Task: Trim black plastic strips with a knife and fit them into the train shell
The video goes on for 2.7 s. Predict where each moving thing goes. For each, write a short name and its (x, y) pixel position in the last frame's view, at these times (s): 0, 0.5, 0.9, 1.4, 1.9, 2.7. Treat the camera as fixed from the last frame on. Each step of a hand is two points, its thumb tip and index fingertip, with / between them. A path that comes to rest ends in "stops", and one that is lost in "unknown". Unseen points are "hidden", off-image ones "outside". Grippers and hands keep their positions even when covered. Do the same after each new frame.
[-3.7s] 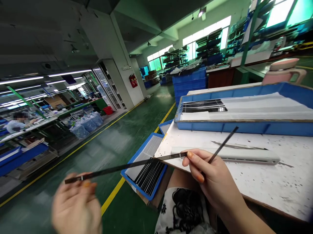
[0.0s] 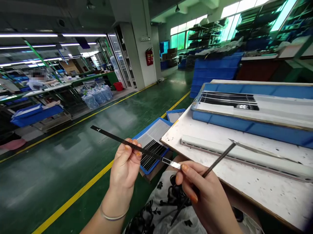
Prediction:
long black plastic strip with white markings: (136, 148) (77, 170) outside outside outside (3, 220)
thin black plastic strip: (208, 171) (166, 163) (129, 160) (122, 160) (115, 163) (114, 163)
left hand: (131, 144)/(130, 143) (136, 156)/(130, 154) (100, 171)/(90, 172) (95, 174)/(86, 176) (91, 174)/(82, 177) (82, 174)/(73, 176)
right hand: (180, 162)/(175, 176) (149, 151)/(146, 157) (105, 160)/(108, 167) (99, 163)/(103, 172) (92, 164)/(100, 173) (88, 164)/(95, 178)

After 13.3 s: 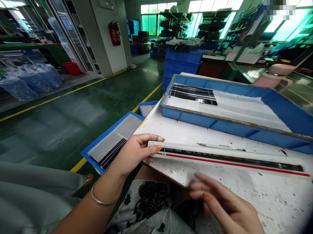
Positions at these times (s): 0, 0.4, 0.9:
long black plastic strip with white markings: (227, 159) (250, 193) (254, 203)
white train shell with red stripe: (226, 159) (247, 190) (252, 201)
left hand: (165, 146)/(165, 140) (175, 171)/(172, 157) (174, 174)/(161, 150)
right hand: (201, 192)/(195, 178) (229, 181)/(223, 171) (237, 194)/(231, 192)

